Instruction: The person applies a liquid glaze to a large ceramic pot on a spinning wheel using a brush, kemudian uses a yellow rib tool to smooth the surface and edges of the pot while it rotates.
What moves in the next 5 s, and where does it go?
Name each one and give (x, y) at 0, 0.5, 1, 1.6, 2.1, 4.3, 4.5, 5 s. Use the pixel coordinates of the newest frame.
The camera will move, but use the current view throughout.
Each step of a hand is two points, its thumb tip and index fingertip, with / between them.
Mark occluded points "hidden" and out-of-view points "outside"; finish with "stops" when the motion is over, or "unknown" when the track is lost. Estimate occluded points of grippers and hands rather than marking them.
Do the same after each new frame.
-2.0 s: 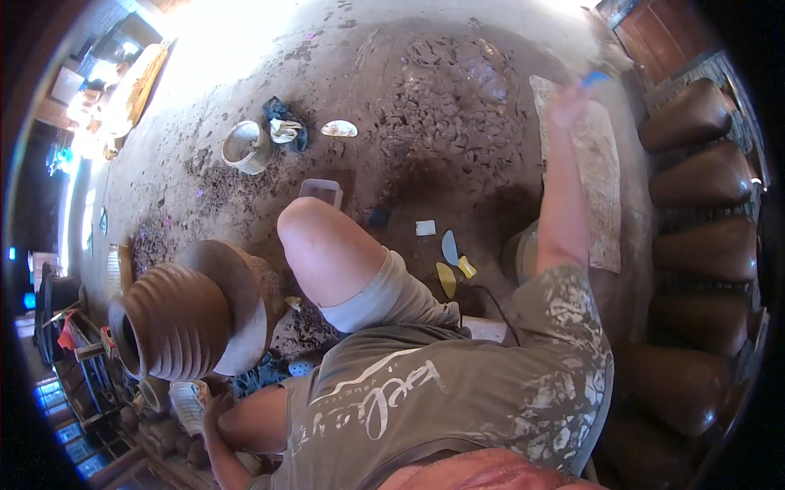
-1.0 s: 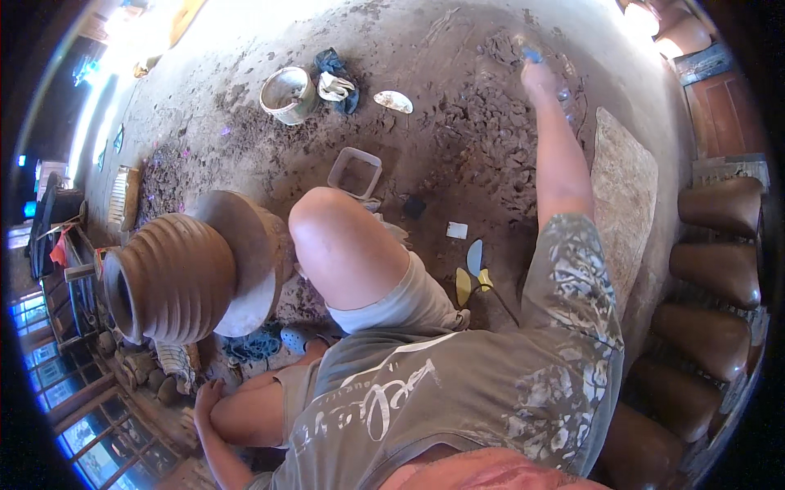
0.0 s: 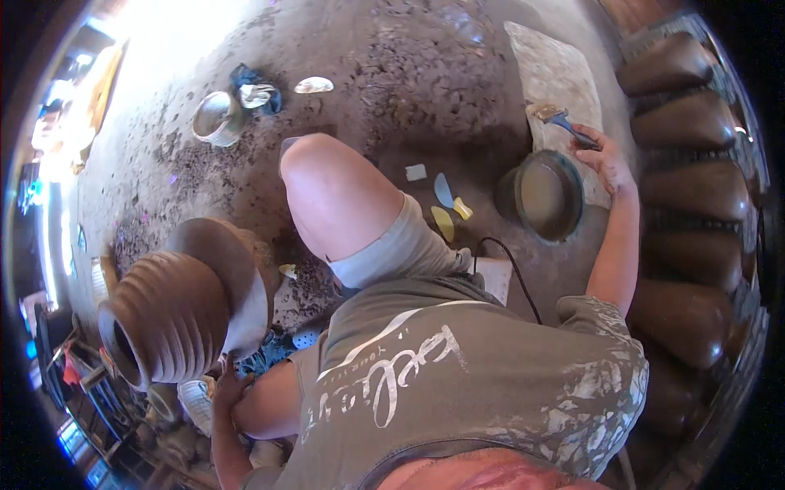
blue-handled paintbrush: (562, 122) (563, 186) (551, 209) (562, 176) (551, 136) (96, 331) (108, 324) (111, 301)
large ribbed clay pot: (166, 318) (166, 318) (166, 318) (166, 318) (173, 304) (168, 276) (168, 277) (169, 271)
round pottery wheel: (233, 289) (233, 289) (233, 289) (229, 290) (243, 272) stops
left hand: (253, 378)/(228, 352) (272, 361)/(264, 343) (288, 335)/(258, 315) (292, 318)/(266, 301) (244, 348)/(239, 350) (248, 328)/(267, 313) (261, 308)/(278, 295) (244, 333)/(256, 314)
right hand: (581, 146)/(574, 128) (573, 168)/(576, 175) (546, 188)/(547, 199) (561, 178)/(572, 182) (553, 138)/(563, 141) (100, 338)/(97, 325) (110, 340)/(104, 316) (112, 320)/(110, 296)

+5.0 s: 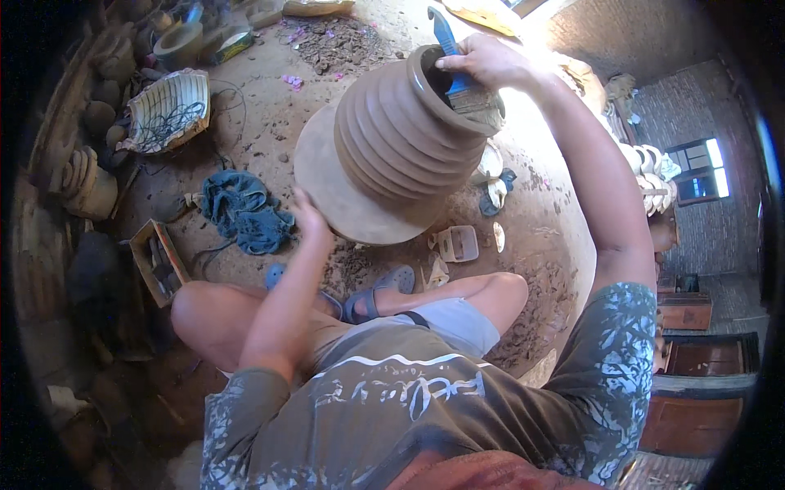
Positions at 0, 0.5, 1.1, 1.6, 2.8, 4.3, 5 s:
blue-handled paintbrush: (457, 73) (451, 64) (453, 57) (442, 46) (513, 173) (494, 167) (487, 184)
large ribbed clay pot: (413, 126) (405, 123) (401, 114) (386, 110) (382, 118) (375, 111) (389, 117)
left hand: (311, 195)/(318, 204) (319, 207)/(318, 217) (348, 226)/(342, 231) (368, 230)/(365, 233) (292, 188)/(317, 183) (305, 197)/(315, 197) (342, 224)/(351, 226)
right hand: (437, 61)/(455, 70) (432, 53)/(447, 68) (445, 42)/(451, 58) (441, 36)/(445, 55) (513, 168)/(513, 164) (496, 170)/(498, 163) (476, 182)/(489, 176)

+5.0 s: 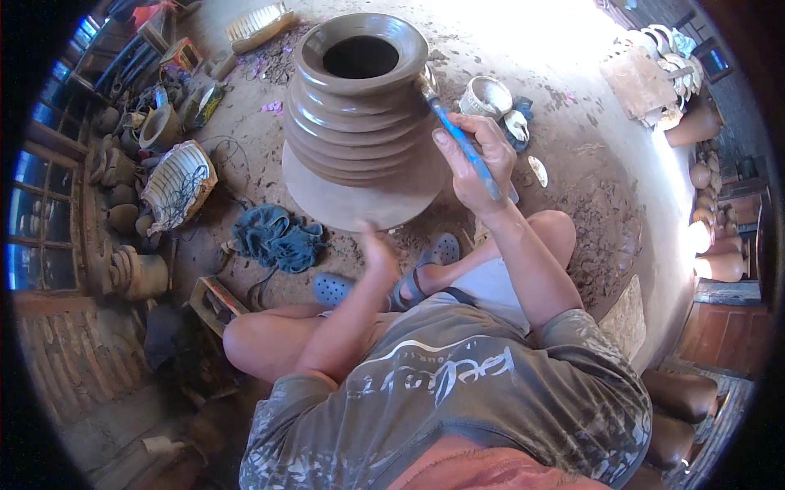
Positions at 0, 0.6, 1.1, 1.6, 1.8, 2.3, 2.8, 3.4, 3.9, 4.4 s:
blue-handled paintbrush: (453, 130) (451, 142) (455, 155) (443, 185) (449, 183) (429, 189) (441, 191) (586, 368) (574, 387) (621, 293)
large ribbed clay pot: (361, 100) (354, 107) (357, 107) (351, 113) (359, 114) (350, 109) (332, 106) (323, 98) (323, 98) (336, 106)
left hand: (358, 219)/(373, 215) (295, 208)/(310, 196) (293, 209)/(311, 200) (307, 205)/(321, 201) (371, 223)/(383, 226) (367, 223)/(384, 219) (409, 239)/(415, 238) (409, 248)/(407, 248) (387, 228)/(391, 233) (262, 209)/(284, 199)
right hand: (439, 133)/(451, 120) (438, 148)/(449, 133) (440, 158)/(451, 143) (430, 189)/(445, 173) (435, 186)/(450, 171) (417, 195)/(433, 178) (428, 198)/(443, 181) (591, 355)/(587, 363) (573, 379)/(570, 386) (618, 299)/(624, 293)

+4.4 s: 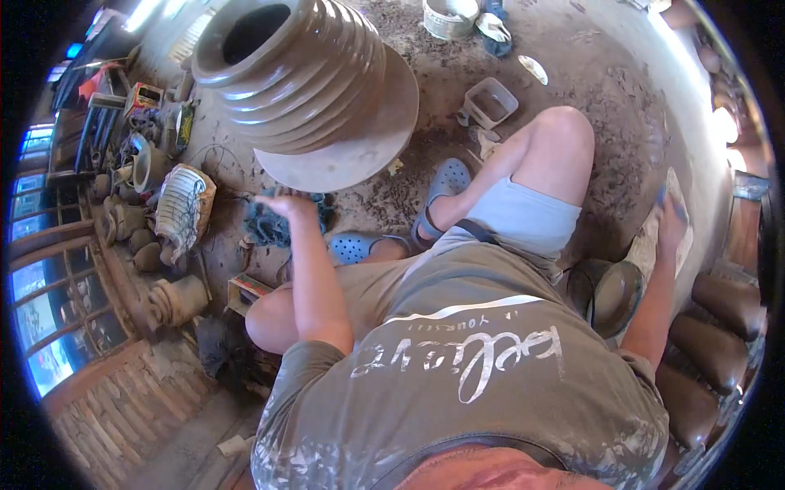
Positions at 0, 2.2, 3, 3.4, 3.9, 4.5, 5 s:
blue-handled paintbrush: (662, 198) (422, 74) (438, 67) (442, 67) (428, 64) (434, 51) (403, 49)
large ribbed clay pot: (294, 73) (290, 68) (303, 68) (316, 57) (320, 57) (335, 40) (325, 42)
left hand: (263, 193)/(283, 176) (347, 178)/(365, 168) (293, 179)/(309, 172) (304, 176)/(321, 161) (305, 175)/(323, 167) (314, 171)/(328, 175) (303, 168)/(318, 174)
right hand: (660, 206)/(666, 199) (421, 75)/(424, 70) (438, 66)/(438, 55) (445, 71)/(444, 61) (426, 68)/(426, 54) (425, 53)/(423, 39) (392, 48)/(392, 34)

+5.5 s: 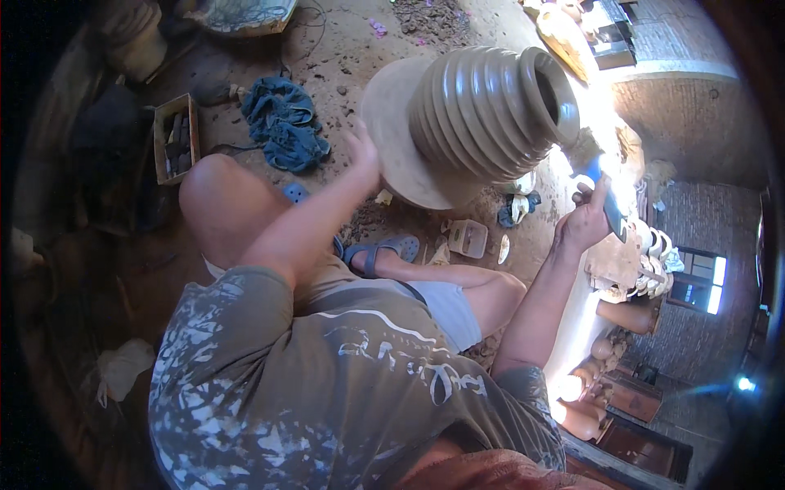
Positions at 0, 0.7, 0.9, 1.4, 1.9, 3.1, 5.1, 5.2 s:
blue-handled paintbrush: (599, 184) (585, 102) (559, 94) (620, 183) (504, 192) (518, 205) (493, 324) (483, 327)
large ribbed clay pot: (491, 115) (481, 104) (487, 107) (481, 110) (486, 105) (447, 66) (482, 100) (480, 97)
round pottery wheel: (412, 137) (405, 140) (408, 142) (424, 153) (439, 165) (428, 153) (432, 160) (430, 162)
left hand: (359, 126)/(352, 140) (404, 196)/(394, 200) (357, 127)/(361, 139) (345, 110)/(356, 123) (347, 115)/(356, 124) (335, 73)/(333, 84) (371, 161)/(350, 120) (370, 161)/(347, 121)
right hand: (601, 172)/(598, 167) (583, 84)/(587, 92) (554, 56)/(560, 61) (609, 176)/(611, 171) (508, 201)/(505, 194) (511, 202)/(509, 196) (496, 314)/(495, 323) (487, 319)/(486, 328)

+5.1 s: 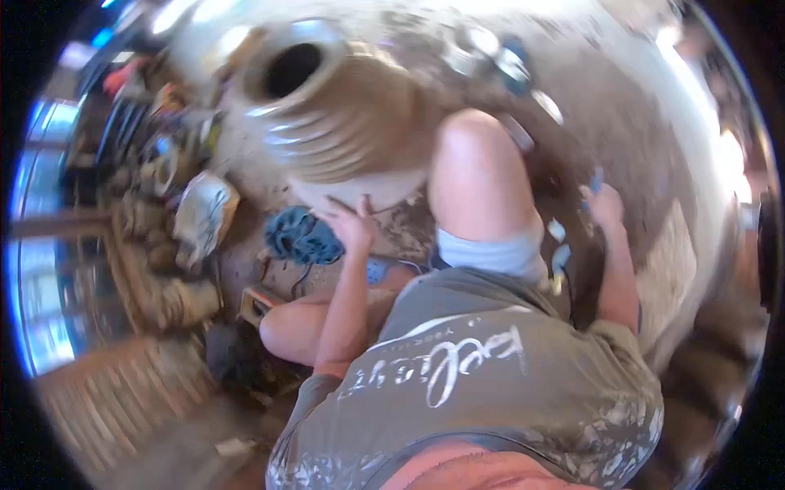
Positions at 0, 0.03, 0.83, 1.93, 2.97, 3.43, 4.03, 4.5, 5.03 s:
blue-handled paintbrush: (594, 196) (589, 206) (585, 253) (586, 254) hidden hidden hidden hidden hidden
yellow rib tool: hidden hidden (533, 280) (545, 255) (517, 142) (507, 117) (487, 73) (461, 27) (282, 31)
round pottery wheel: (374, 165) (374, 169) (397, 144) (397, 144) (397, 144) (397, 144) (400, 136) (386, 161) (370, 162)
left hand: (365, 199)/(321, 199) (364, 200)/(321, 201) (330, 207)/(322, 225) (343, 211)/(350, 221) (321, 217)/(336, 219) (350, 225)/(366, 227) (304, 207)/(313, 204) (316, 211)/(331, 207) (341, 200)/(351, 203)
right hand: (586, 186)/(595, 193) (584, 198)/(593, 204) (566, 267)/(567, 267) (541, 263)/(540, 257) (517, 138)/(515, 139) (499, 143)/(499, 146) (508, 144)/(508, 143) (465, 35)/(457, 26) (300, 29)/(291, 25)

